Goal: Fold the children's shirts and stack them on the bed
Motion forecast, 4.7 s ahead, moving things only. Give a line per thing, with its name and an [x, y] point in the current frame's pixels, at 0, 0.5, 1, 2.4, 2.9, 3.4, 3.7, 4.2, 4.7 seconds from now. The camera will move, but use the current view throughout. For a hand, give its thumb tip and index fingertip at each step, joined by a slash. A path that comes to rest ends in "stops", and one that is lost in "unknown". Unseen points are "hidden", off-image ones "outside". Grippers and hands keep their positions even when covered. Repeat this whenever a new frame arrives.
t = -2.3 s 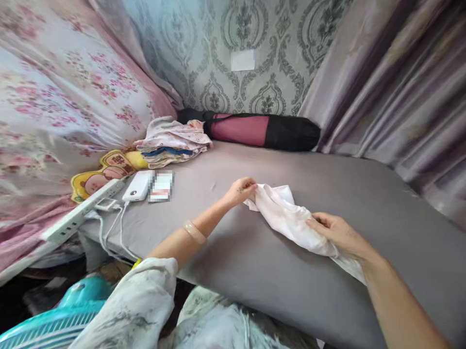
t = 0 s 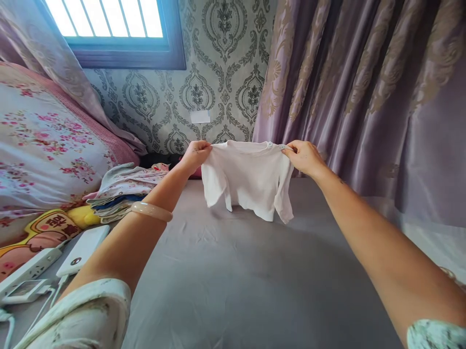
white long-sleeved children's shirt: [248, 177] [246, 184] [250, 245] [241, 228] [241, 227] [241, 227] [244, 227] [242, 223] [239, 227]
left hand: [213, 148]/[214, 153] [195, 145]/[200, 143] [211, 181]/[211, 185] [218, 193]/[217, 195] [237, 203]/[231, 197] [235, 204]/[230, 198] [248, 201]/[249, 198] [266, 207]/[266, 202] [266, 207]/[266, 202]
right hand: [280, 148]/[284, 154] [299, 146]/[299, 154] [279, 183]/[283, 188] [260, 197]/[261, 198] [245, 204]/[248, 197] [260, 197]/[259, 190] [296, 222]/[298, 217] [311, 212]/[300, 207] [323, 223]/[319, 221]

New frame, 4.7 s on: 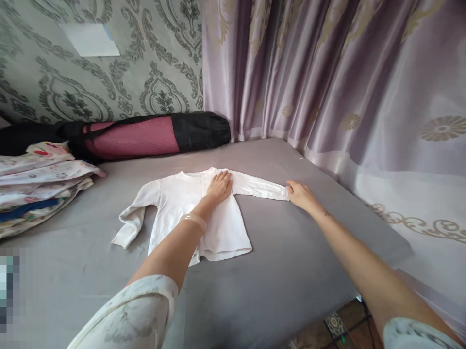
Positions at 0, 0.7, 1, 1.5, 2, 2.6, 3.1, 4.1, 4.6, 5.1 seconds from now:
white long-sleeved children's shirt: [200, 213] [200, 212] [201, 214] [200, 214] [200, 214] [200, 214] [200, 214] [195, 215] [189, 214] [193, 212]
left hand: [231, 181]/[231, 174] [232, 181]/[230, 173] [234, 182]/[230, 173] [232, 186]/[230, 173] [234, 182]/[230, 173] [233, 187]/[226, 177] [203, 226]/[199, 208] [129, 227]/[120, 232] [120, 226]/[111, 231] unknown
right hand: [290, 189]/[286, 185] [282, 179]/[285, 178] [283, 182]/[286, 182] [226, 177]/[228, 170] [250, 181]/[255, 175] [264, 179]/[268, 171] [211, 177]/[218, 168] [167, 187]/[169, 178] [155, 186]/[160, 180] [153, 190]/[160, 180]

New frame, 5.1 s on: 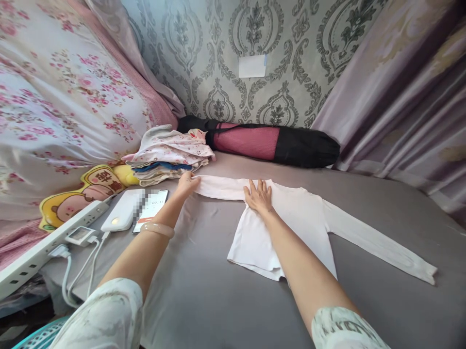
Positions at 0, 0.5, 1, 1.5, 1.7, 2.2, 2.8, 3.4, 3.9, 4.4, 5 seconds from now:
white long-sleeved children's shirt: [284, 229] [284, 228] [283, 230] [283, 230] [283, 230] [283, 230] [283, 230] [283, 230] [283, 230] [287, 235] [287, 240]
right hand: [246, 187]/[250, 181] [250, 187]/[251, 180] [250, 188]/[250, 181] [250, 188]/[250, 180] [250, 187]/[250, 180] [254, 186]/[256, 179] [266, 191]/[270, 183] [307, 203]/[314, 197] [330, 220]/[328, 212] [332, 281]/[341, 296] [334, 280]/[333, 275]

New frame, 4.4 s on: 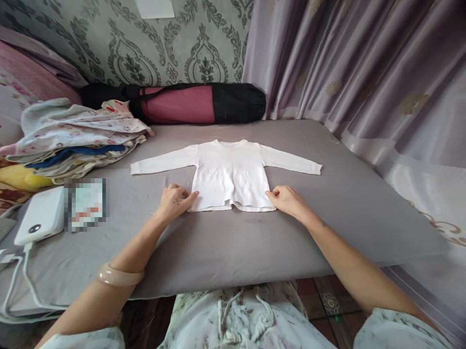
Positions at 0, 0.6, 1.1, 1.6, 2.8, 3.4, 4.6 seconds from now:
left hand: [196, 193]/[189, 200] [202, 196]/[194, 185] [194, 200]/[195, 197] [194, 176]/[191, 177] [226, 170]/[222, 162] [227, 188]/[224, 174] [220, 191]/[216, 177]
right hand: [268, 193]/[274, 200] [266, 190]/[267, 189] [269, 199]/[265, 197] [259, 178]/[258, 180] [236, 166]/[239, 157] [236, 185]/[234, 172] [248, 190]/[251, 176]

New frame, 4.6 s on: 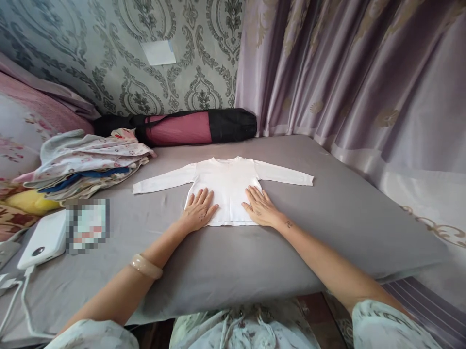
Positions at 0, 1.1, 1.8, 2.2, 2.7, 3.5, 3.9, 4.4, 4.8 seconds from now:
white long-sleeved children's shirt: [226, 190] [226, 190] [226, 190] [229, 192] [230, 192] [235, 186] [238, 181] [233, 184] [226, 186]
left hand: [217, 207]/[212, 193] [218, 180]/[210, 172] [218, 180]/[211, 172] unknown
right hand: [243, 204]/[246, 191] [244, 172]/[246, 164] [299, 173]/[302, 172] [305, 178]/[308, 175] [301, 175]/[300, 174] [307, 157]/[309, 156] [293, 147]/[294, 145] [279, 146]/[279, 145] [253, 143]/[254, 142]

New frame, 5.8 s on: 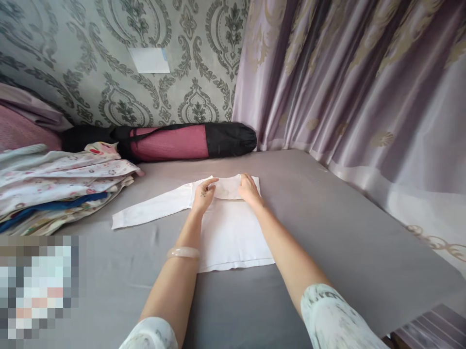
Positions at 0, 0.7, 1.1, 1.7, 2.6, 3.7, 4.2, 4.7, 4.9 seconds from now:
left hand: [215, 187]/[217, 180] [208, 194]/[213, 183] [213, 190]/[215, 183] [213, 194]/[212, 186] [174, 186]/[170, 182] [133, 207]/[122, 209] [125, 214]/[113, 215] [116, 198]/[116, 197] [114, 188]/[113, 187]
right hand: [242, 183]/[238, 177] [241, 186]/[249, 178] [237, 183]/[243, 174] [236, 181]/[241, 173] [219, 186]/[220, 174] [201, 186]/[206, 178] [201, 187]/[205, 178] [187, 195]/[189, 186] [184, 195]/[187, 185]

